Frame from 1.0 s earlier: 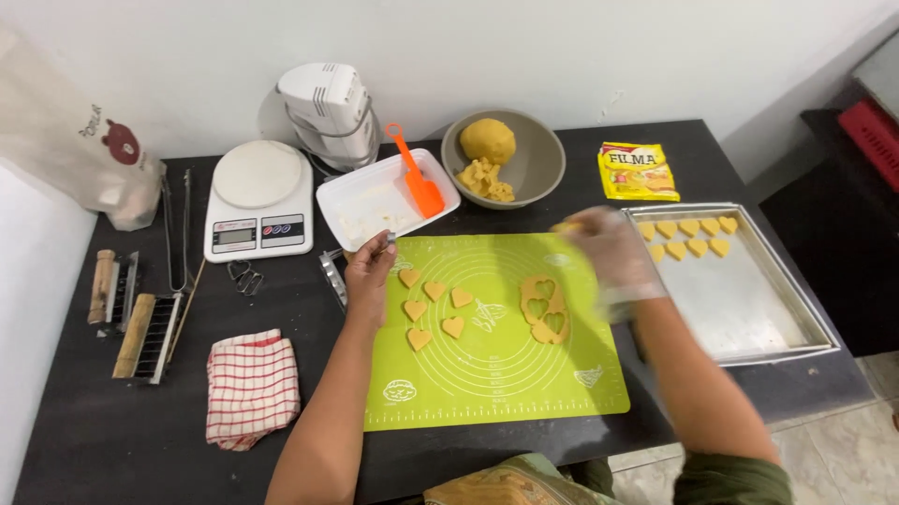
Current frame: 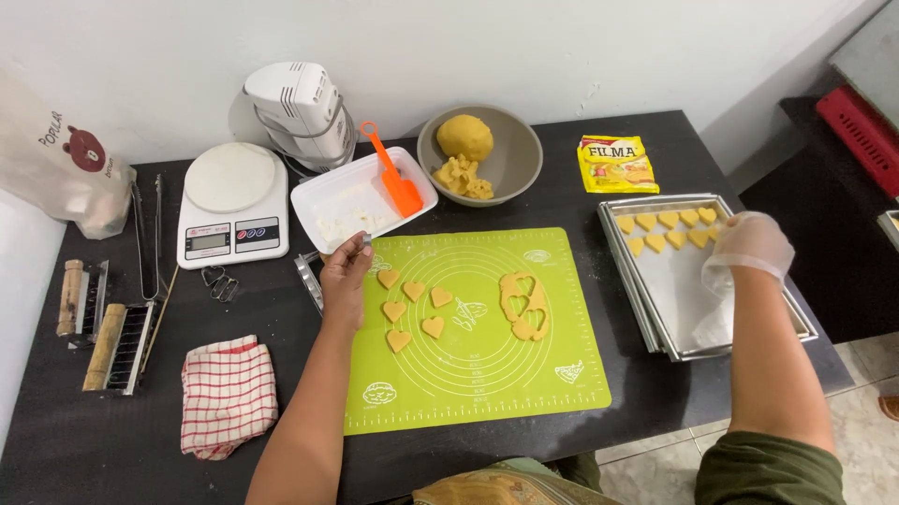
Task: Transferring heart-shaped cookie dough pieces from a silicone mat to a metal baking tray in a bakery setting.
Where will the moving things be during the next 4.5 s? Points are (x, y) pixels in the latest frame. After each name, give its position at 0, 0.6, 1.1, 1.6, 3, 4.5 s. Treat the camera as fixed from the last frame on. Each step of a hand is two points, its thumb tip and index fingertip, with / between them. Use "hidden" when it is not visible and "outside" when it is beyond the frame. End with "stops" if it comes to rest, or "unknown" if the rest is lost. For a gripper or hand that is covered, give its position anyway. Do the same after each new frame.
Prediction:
heart-shaped cookie dough piece: (441, 296) (441, 296) (437, 293) (479, 280) (648, 271) (648, 271)
heart-shaped cookie dough piece: (433, 325) (433, 325) (433, 325) (433, 325) (433, 325) (671, 264)
right hand: (728, 235)/(722, 231) (664, 203)/(659, 208) (437, 302)/(445, 289) (477, 287)/(472, 276) (651, 265)/(656, 253) (669, 254)/(669, 257)

